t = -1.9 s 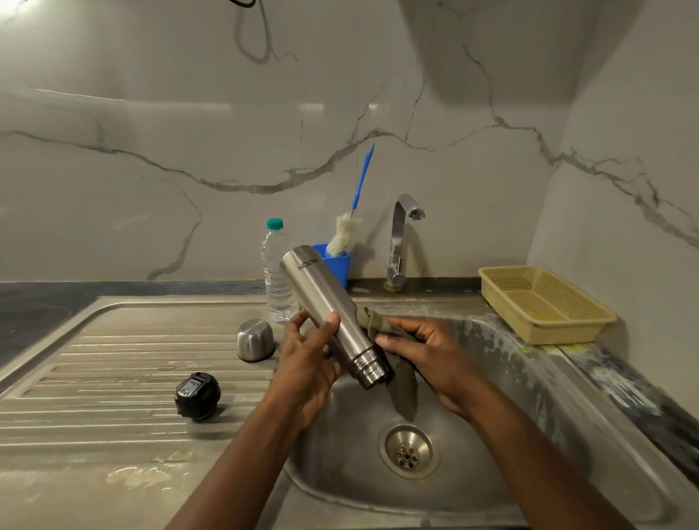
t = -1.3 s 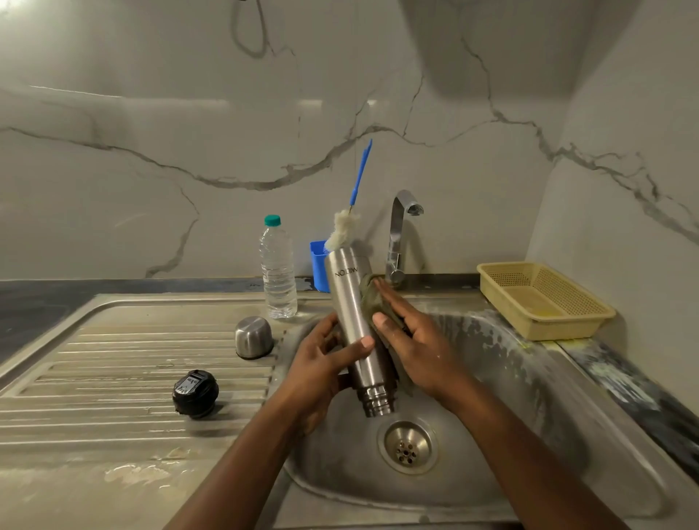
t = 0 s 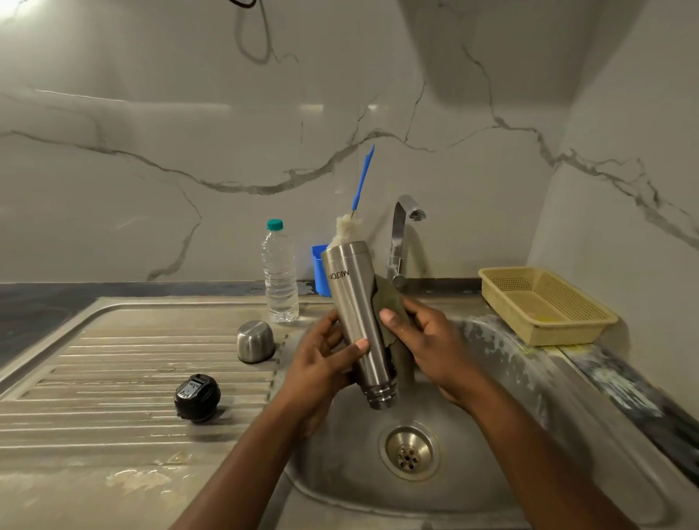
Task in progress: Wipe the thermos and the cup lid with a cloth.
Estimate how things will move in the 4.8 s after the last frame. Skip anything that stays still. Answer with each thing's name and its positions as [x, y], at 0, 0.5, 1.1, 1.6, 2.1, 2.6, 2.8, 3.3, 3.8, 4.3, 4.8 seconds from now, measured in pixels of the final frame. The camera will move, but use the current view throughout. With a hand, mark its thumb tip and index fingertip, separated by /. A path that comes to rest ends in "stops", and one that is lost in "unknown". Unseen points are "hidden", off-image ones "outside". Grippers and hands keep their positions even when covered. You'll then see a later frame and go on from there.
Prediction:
stainless steel thermos: [362, 322] [332, 315] [323, 312] [341, 318] [363, 331] [360, 336] [332, 312] [266, 255] [146, 283] [141, 305] [139, 306]
olive green cloth: [393, 322] [384, 348] [394, 366] [393, 363] [400, 347] [399, 349] [396, 373] [387, 362] [363, 377] stops
left hand: [366, 347]/[357, 310] [351, 332]/[341, 309] [336, 323]/[329, 308] [337, 320]/[346, 317] [363, 343]/[349, 312] [371, 351]/[358, 325] [341, 326]/[326, 304] [289, 283]/[259, 252] [173, 309]/[122, 264] [167, 328]/[120, 289] [174, 336]/[91, 299]
right hand: [385, 311]/[377, 291] [371, 332]/[359, 313] [377, 348]/[369, 333] [377, 338]/[369, 331] [384, 317]/[374, 305] [382, 325]/[372, 313] [381, 334]/[367, 336] [387, 326]/[375, 328] [365, 346]/[357, 332] stops

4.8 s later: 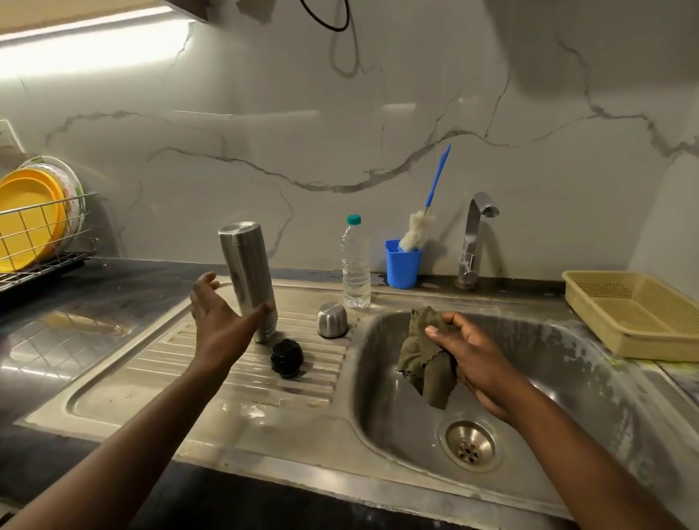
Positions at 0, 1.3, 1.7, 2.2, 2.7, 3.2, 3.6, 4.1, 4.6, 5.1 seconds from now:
black thermos stopper: [287, 357] [423, 331] [417, 330] [415, 331] [421, 334] [418, 330] [422, 324] [422, 322] [423, 323] [413, 318]
olive green cloth: [428, 356] [454, 343] [444, 332] [444, 346] [447, 348] [440, 352] [447, 350] [446, 349] [450, 351] [444, 349]
left hand: [272, 306]/[218, 273] [445, 350]/[421, 312] [434, 345]/[427, 323] [429, 342]/[428, 326] [432, 344]/[432, 325] [423, 338]/[423, 318] [420, 329]/[427, 318] [415, 322]/[426, 317] [413, 323]/[429, 321] [412, 313]/[420, 305]
right hand: [429, 328]/[425, 317] [436, 319]/[431, 301] [429, 333]/[425, 303] [431, 333]/[425, 309] [437, 330]/[429, 313] [436, 323]/[424, 315] [444, 316]/[431, 314] [445, 313]/[434, 317] [445, 312]/[434, 317] [433, 318]/[431, 303]

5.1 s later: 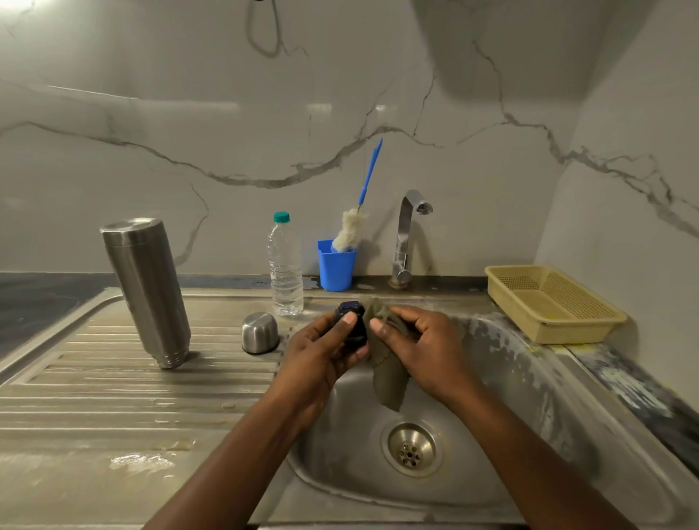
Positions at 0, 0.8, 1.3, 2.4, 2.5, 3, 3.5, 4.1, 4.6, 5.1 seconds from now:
black thermos stopper: [352, 323] [360, 325] [362, 319] [347, 322] [348, 324] [352, 327] [351, 325] [349, 330] [266, 302] [164, 379]
olive green cloth: [387, 355] [387, 351] [388, 351] [385, 333] [381, 359] [387, 355] [386, 351] [384, 362] [380, 361] [371, 372]
left hand: [351, 319]/[359, 309] [355, 325]/[361, 310] [350, 322]/[363, 309] [357, 333]/[362, 318] [358, 332]/[360, 316] [364, 339]/[355, 312] [362, 344]/[352, 312] [360, 346]/[350, 316] [281, 312]/[264, 287] [186, 390]/[173, 367]
right hand: [374, 323]/[371, 307] [382, 313]/[371, 311] [387, 309]/[373, 308] [374, 328]/[372, 306] [373, 326]/[368, 311] [378, 322]/[376, 311] [380, 321]/[377, 311] [374, 332]/[374, 323] [374, 334]/[372, 320] [360, 350]/[357, 334]

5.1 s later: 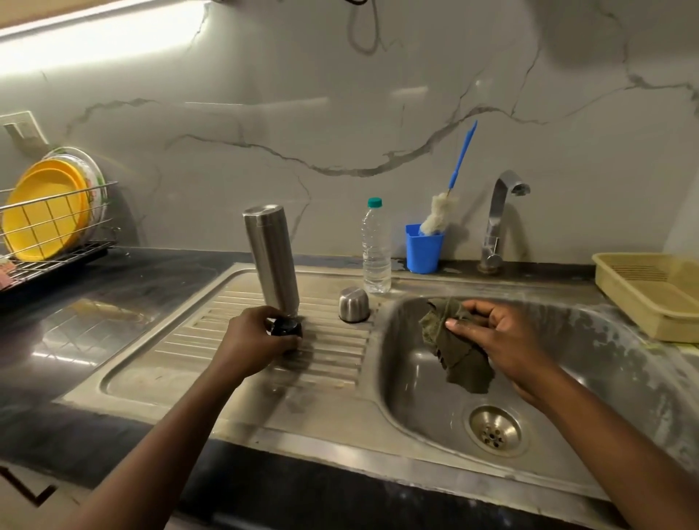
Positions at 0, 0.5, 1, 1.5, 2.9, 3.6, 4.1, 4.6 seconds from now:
steel cup lid: [354, 305] [354, 305] [363, 299] [439, 294] [449, 315] [440, 296] [439, 288] [444, 291]
olive green cloth: [457, 345] [457, 345] [464, 338] [480, 315] [481, 331] [475, 326] [470, 315] [474, 321]
left hand: [299, 343]/[289, 324] [348, 310]/[331, 278] [376, 307]/[359, 281] [452, 298]/[438, 272] [459, 326]/[454, 304] [434, 290]/[445, 289] [428, 282]/[441, 285] [428, 286]/[442, 295]
right hand: [447, 324]/[444, 310] [448, 323]/[443, 308] [453, 313]/[452, 301] [481, 288]/[477, 277] [464, 306]/[451, 298] [470, 299]/[465, 279] [463, 302]/[461, 271] [468, 300]/[467, 277]

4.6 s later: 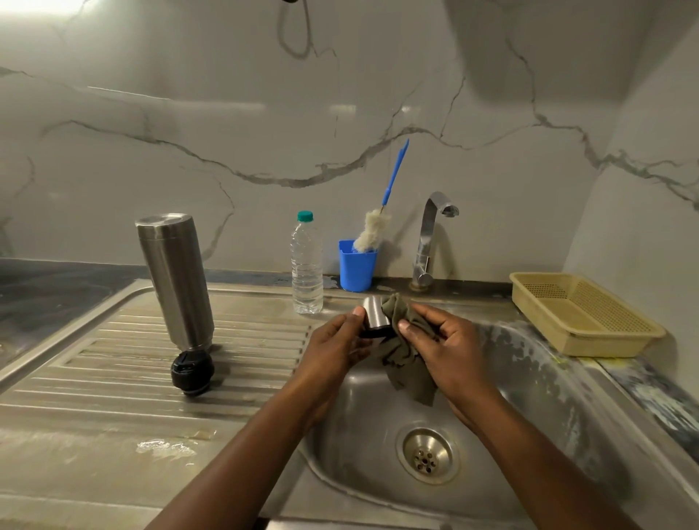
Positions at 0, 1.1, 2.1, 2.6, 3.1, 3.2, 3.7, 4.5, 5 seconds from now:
steel cup lid: [377, 315] [382, 324] [380, 323] [383, 326] [379, 323] [375, 320] [382, 322] [396, 337] [378, 329]
olive green cloth: [407, 349] [410, 332] [408, 353] [410, 356] [410, 352] [401, 357] [411, 350] [429, 353] [410, 358]
left hand: [360, 311]/[375, 319] [371, 328]/[384, 321] [366, 321]/[378, 328] [378, 323]/[379, 318] [374, 322]/[381, 313] [371, 319]/[377, 308] [366, 313]/[382, 310] [390, 337]/[402, 330] [379, 323]/[387, 323]
right hand: [401, 325]/[400, 300] [400, 332]/[390, 303] [397, 324]/[396, 299] [408, 314]/[394, 315] [408, 313]/[396, 306] [402, 319]/[390, 317] [410, 310]/[401, 303] [419, 314]/[401, 307] [404, 321]/[411, 313]

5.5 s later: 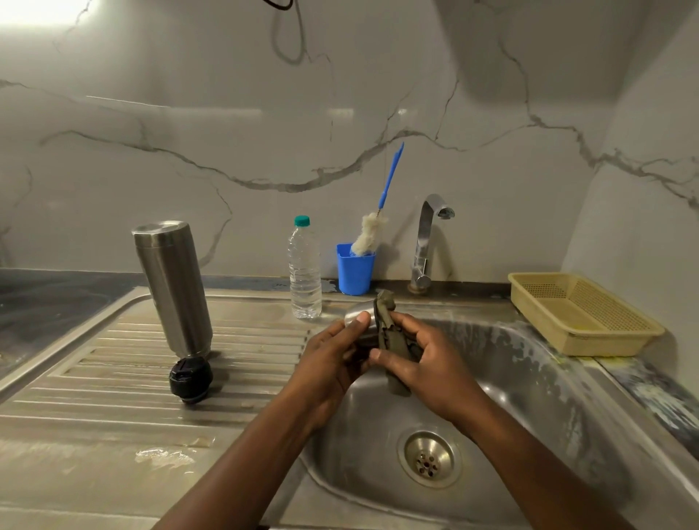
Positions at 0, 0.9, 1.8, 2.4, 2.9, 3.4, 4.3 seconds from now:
steel cup lid: [364, 326] [373, 332] [371, 324] [371, 320] [373, 324] [356, 304] [273, 335]
olive green cloth: [392, 341] [395, 370] [391, 366] [391, 368] [391, 367] [393, 356] [386, 358]
left hand: [365, 318]/[380, 320] [372, 324]/[379, 334] [376, 329]/[377, 315] [373, 319]/[375, 311] [378, 324]/[378, 323] [364, 311]/[351, 291] [289, 346]/[261, 312]
right hand: [373, 351]/[376, 312] [379, 357]/[362, 341] [381, 348]/[367, 329] [385, 342]/[364, 325] [383, 351]/[368, 331] [394, 340]/[376, 320] [389, 350]/[377, 327]

